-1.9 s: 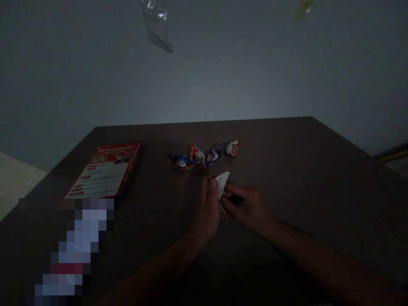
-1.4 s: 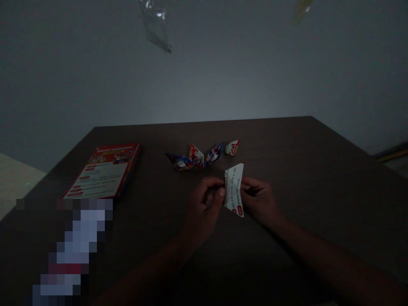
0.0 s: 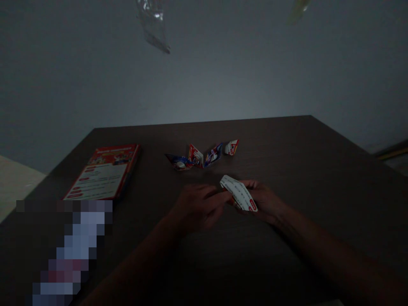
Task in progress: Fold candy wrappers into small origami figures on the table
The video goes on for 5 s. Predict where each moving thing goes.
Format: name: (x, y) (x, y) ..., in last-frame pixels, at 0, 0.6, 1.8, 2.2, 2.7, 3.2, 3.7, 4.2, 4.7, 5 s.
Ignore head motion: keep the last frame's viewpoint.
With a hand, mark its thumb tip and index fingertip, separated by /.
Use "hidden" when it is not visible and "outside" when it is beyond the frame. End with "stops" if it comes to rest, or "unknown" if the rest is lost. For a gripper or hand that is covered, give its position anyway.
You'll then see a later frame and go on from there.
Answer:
red and white origami boat: (238, 194) (230, 187) (229, 190) (225, 195) (227, 194) (219, 200) (219, 201) (217, 200) (219, 199) (212, 197)
left hand: (218, 205)/(233, 195) (224, 192)/(225, 186) (224, 194)/(227, 205) (218, 184)/(223, 202) (222, 186)/(225, 200) (217, 178)/(222, 186) (217, 181)/(225, 186) (217, 179)/(228, 185) (220, 180)/(230, 183) (209, 176)/(223, 180)
right hand: (235, 194)/(227, 189) (230, 190)/(224, 186) (229, 196)/(219, 190) (228, 198)/(219, 189) (231, 197)/(220, 196) (219, 209)/(211, 205) (217, 211)/(214, 215) (216, 209)/(211, 205) (218, 210)/(212, 210) (220, 208)/(214, 193)

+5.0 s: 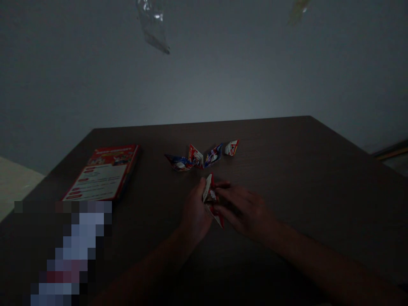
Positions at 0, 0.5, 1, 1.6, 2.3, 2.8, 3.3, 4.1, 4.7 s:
red and white origami boat: (212, 199) (213, 201) (216, 202) (216, 201) (217, 200) (209, 198) (205, 194) (215, 180) (228, 167)
left hand: (209, 178)/(223, 182) (208, 178)/(226, 183) (213, 179)/(227, 184) (214, 180)/(226, 186) (216, 181)/(228, 186) (204, 177)/(221, 181) (200, 176)/(211, 179) (200, 174)/(211, 174) (217, 187)/(220, 185)
right hand: (219, 210)/(213, 195) (220, 208)/(216, 201) (219, 208)/(212, 204) (217, 210)/(213, 209) (218, 212)/(213, 213) (220, 210)/(218, 206) (214, 227)/(211, 219) (225, 203)/(224, 203) (232, 181)/(231, 180)

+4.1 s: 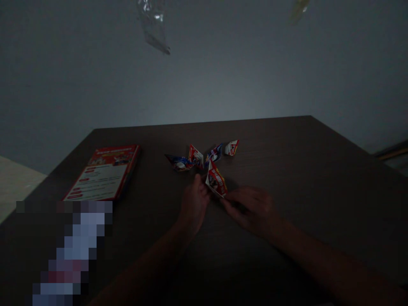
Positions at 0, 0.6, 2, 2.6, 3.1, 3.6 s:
red and white origami boat: (215, 180) (229, 167) (226, 163) stops
left hand: (200, 174)/(211, 174) (218, 187)/(221, 185) (218, 190)/(221, 187) (217, 195)/(218, 196) (208, 198)/(205, 200) (191, 186)/(189, 188)
right hand: (226, 203)/(225, 203) (233, 181)/(232, 180) (227, 189)/(234, 194) (225, 194)/(232, 200) (223, 197)/(230, 203) (225, 197)/(228, 200)

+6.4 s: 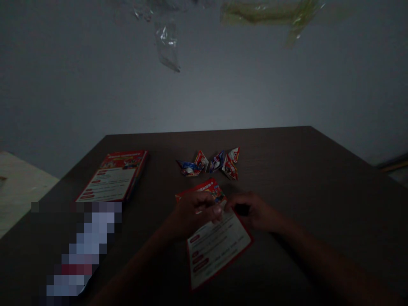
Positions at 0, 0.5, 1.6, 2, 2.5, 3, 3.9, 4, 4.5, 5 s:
red printed paper flyer: (212, 231) (221, 222) (223, 191) (232, 200) (228, 207) (229, 211) (228, 215) stops
left hand: (220, 210)/(218, 221) (219, 222)/(214, 183) (226, 211)/(231, 190) (214, 192)/(209, 180) (218, 195)/(217, 194) (215, 192)/(215, 189) (212, 189)/(211, 190) stops
right hand: (229, 221)/(225, 215) (237, 206)/(228, 201) (229, 205)/(230, 184) (237, 191)/(239, 179) (234, 193)/(235, 178) (232, 195)/(234, 181) (230, 200)/(230, 184) stops

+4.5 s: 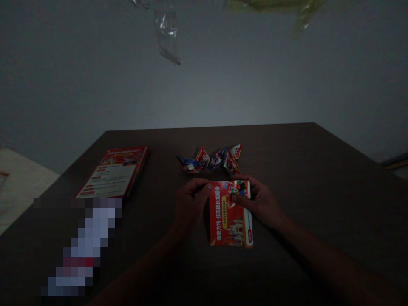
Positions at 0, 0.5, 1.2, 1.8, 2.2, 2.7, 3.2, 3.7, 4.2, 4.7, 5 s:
red printed paper flyer: (231, 213) (231, 214) (232, 213) (232, 213) (230, 212) (225, 206) (227, 204) stops
left hand: (212, 186)/(211, 187) (212, 185)/(211, 187) (211, 186)/(211, 186) (211, 186)/(211, 187) (210, 183)/(210, 185) (207, 179)/(207, 180) stops
right hand: (232, 198)/(232, 181) (232, 198)/(232, 181) (233, 197)/(233, 179) (233, 196)/(233, 178) (231, 201)/(233, 174) (229, 212)/(230, 176) stops

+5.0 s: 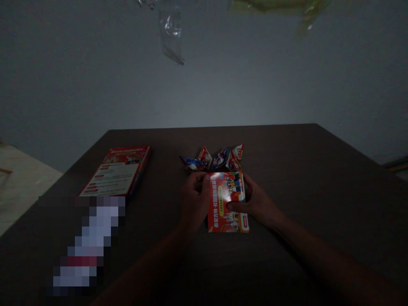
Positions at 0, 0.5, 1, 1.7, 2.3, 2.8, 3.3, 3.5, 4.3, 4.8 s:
red printed paper flyer: (228, 202) (232, 197) (231, 197) (232, 197) (231, 197) (231, 196) (229, 194) stops
left hand: (209, 177)/(209, 177) (218, 188)/(218, 191) (218, 189)/(218, 194) (219, 189)/(218, 193) (229, 198)/(229, 195) (229, 196)/(229, 194) (227, 194)/(227, 190) (225, 192)/(224, 189) stops
right hand: (230, 208)/(231, 177) (234, 203)/(235, 175) (234, 202)/(235, 175) (234, 203)/(237, 176) (233, 203)/(235, 175) (232, 196)/(236, 174) (238, 193)/(242, 167) (240, 191)/(245, 165) (239, 193)/(239, 190) (241, 188)/(239, 186)

